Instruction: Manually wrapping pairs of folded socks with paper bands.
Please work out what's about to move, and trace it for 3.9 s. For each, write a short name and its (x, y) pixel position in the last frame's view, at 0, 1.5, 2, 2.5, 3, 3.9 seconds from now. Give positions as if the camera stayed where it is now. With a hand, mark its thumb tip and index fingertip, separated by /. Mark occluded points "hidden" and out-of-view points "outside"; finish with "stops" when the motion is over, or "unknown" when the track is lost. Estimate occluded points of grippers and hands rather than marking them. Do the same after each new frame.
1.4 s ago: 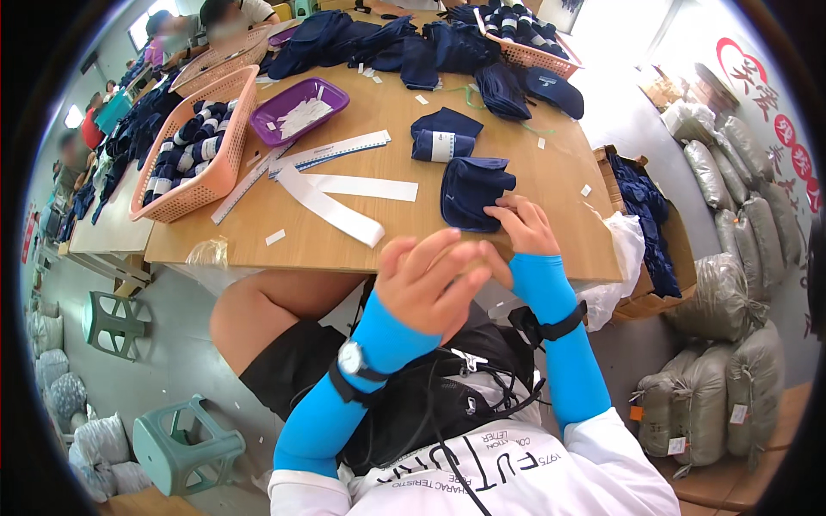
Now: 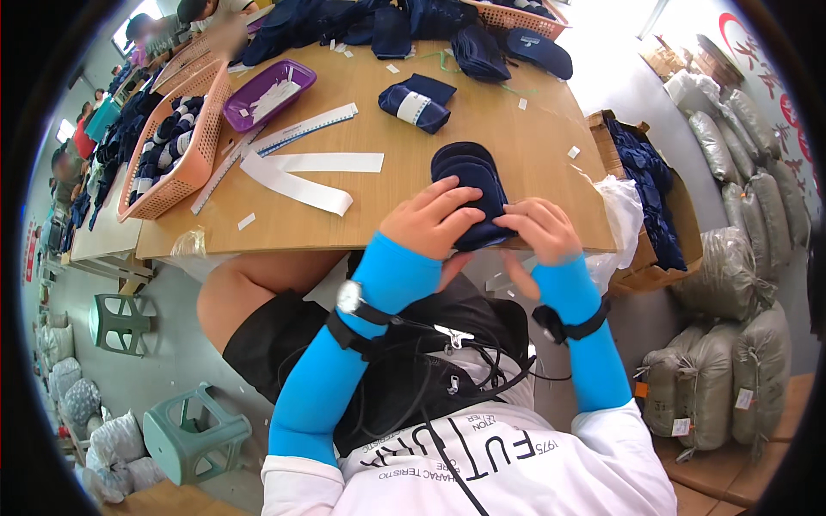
navy fabric sock bundle: (470, 196) (491, 197) (486, 197) (487, 200) (485, 183) (484, 193)
left hand: (465, 250)/(479, 210) (476, 256)/(482, 238) (481, 222)/(486, 214) (476, 251)/(488, 228) (487, 198)/(474, 202) (481, 221)/(485, 198)
right hand: (515, 246)/(506, 218) (509, 245)/(517, 228) (500, 222)/(512, 226) (502, 214)/(509, 224) (499, 201)/(508, 201) (500, 192)/(504, 194)

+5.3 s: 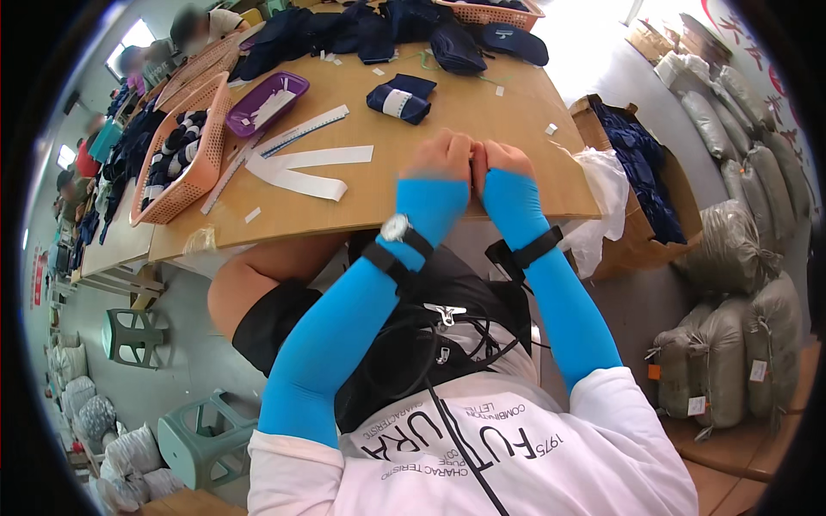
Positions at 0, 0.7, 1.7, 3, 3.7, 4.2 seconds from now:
navy fabric sock bundle: hidden (476, 189) (440, 218) (446, 225) (467, 200) (465, 176)
white paper band with blue trim: (294, 181) (294, 181) (294, 181) (294, 181) (294, 181) (321, 184)
left hand: (466, 164)/(466, 149) (475, 211)/(464, 174) (452, 260)/(456, 214) (448, 242)/(453, 212) (446, 241)/(427, 205) (337, 216)/(325, 191)
right hand: (476, 148)/(484, 162) (490, 177)/(485, 179) (450, 239)/(439, 220) (457, 247)/(438, 192) (475, 221)/(465, 173) (465, 187)/(466, 165)

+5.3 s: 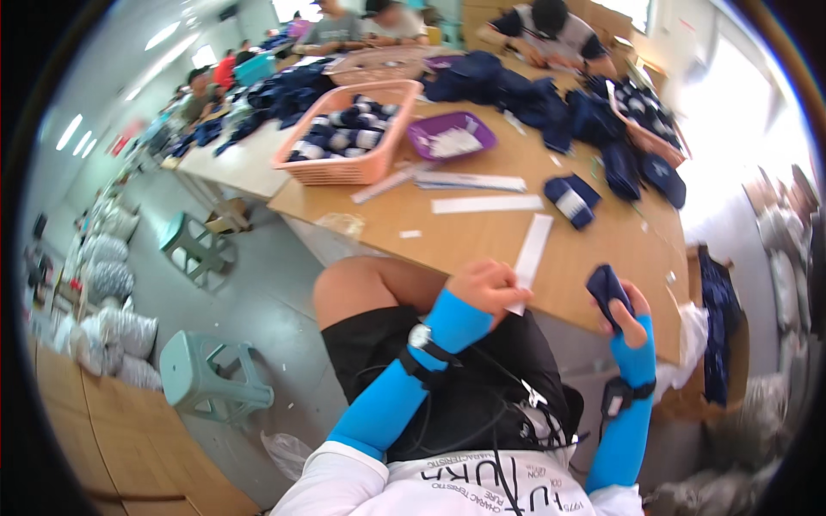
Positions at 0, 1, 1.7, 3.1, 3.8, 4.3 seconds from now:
navy fabric sock bundle: (609, 294) (597, 311) (559, 306) (554, 317) (580, 310) (538, 354)
white paper band with blue trim: (530, 255) (543, 359) (547, 327) (537, 351) (561, 331) (548, 265)
left hand: (505, 303)/(527, 296) (539, 345)/(548, 350) (553, 333)/(511, 292) (554, 333)/(516, 270) (550, 335)/(557, 376) (540, 312)/(550, 319)
right hand: (614, 300)/(607, 283) (592, 331)/(602, 297) (558, 330)/(569, 281) (558, 337)/(561, 301) (580, 323)/(592, 286) (540, 376)/(555, 349)

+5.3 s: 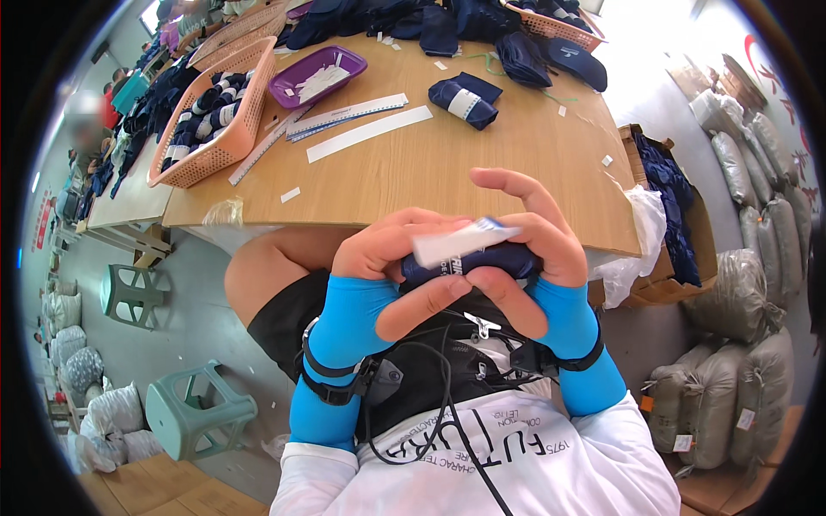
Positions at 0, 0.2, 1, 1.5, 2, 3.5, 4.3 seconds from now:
navy fabric sock bundle: (469, 264) (470, 263) (499, 256) (499, 258) (498, 251) (505, 276) (494, 283)
white paper band with blue trim: (460, 241) (462, 295) (464, 271) (464, 270) (459, 261) (479, 297) (477, 279)
left hand: (462, 283)/(471, 226) (457, 276)/(470, 233) (468, 277)/(474, 260) (476, 286)/(477, 262) (473, 279)/(471, 258) (480, 302)/(478, 290) (485, 309)/(490, 294)
right hand: (475, 273)/(485, 233) (474, 290)/(495, 211) (479, 269)/(490, 228) (475, 273)/(491, 231) (474, 265)/(488, 226) (480, 307)/(486, 249) (464, 328)/(493, 255)

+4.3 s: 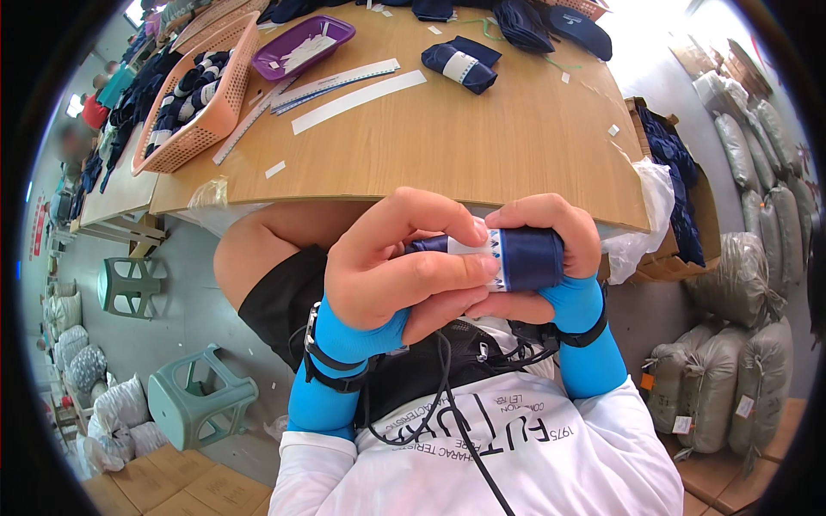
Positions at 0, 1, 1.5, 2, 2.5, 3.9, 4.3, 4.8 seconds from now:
navy fabric sock bundle: (497, 259) (512, 257) (515, 256) (514, 244) (461, 238) (495, 218) (438, 184) hidden
white paper band with blue trim: (478, 255) (491, 253) (495, 253) (493, 242) (467, 236) (495, 218) (432, 188) hidden
left hand: (486, 288)/(493, 273) (479, 271)/(473, 268) (489, 278)/(488, 268) (497, 319)/(499, 264) (474, 274)/(443, 216) (483, 212)/(454, 206) (405, 173)/(395, 174) (209, 110)/(193, 93)
right hand: (463, 310)/(496, 228) (466, 286)/(499, 226) (467, 285)/(500, 225) (470, 291)/(501, 222) (485, 241)/(477, 201) (536, 211)/(522, 199) (541, 174)/(524, 162) (522, 174)/(519, 152)

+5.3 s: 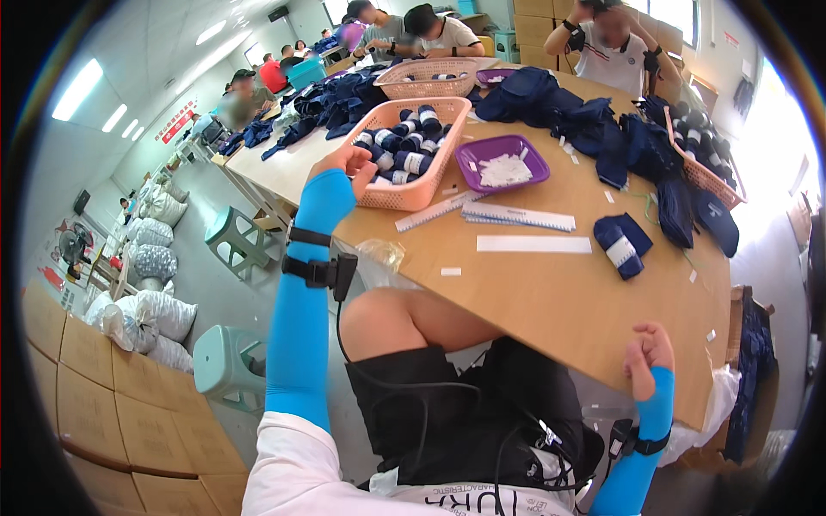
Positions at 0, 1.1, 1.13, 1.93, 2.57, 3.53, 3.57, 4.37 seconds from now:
navy fabric sock bundle: hidden (422, 113) (432, 121) (582, 317) (576, 320) (593, 318) (592, 319) (598, 328)
left hand: (374, 168)/(368, 157) (428, 130)/(426, 105) (446, 139)/(442, 110) (576, 331)/(578, 283) (568, 347)/(573, 301) (578, 334)/(586, 308) (578, 335)/(586, 311) (582, 334)/(599, 321)
right hand: (631, 349)/(637, 334) (618, 362)/(627, 344) (617, 363)/(627, 344) (601, 319)/(589, 323) (575, 337)/(597, 305) (592, 343)/(608, 308) stops

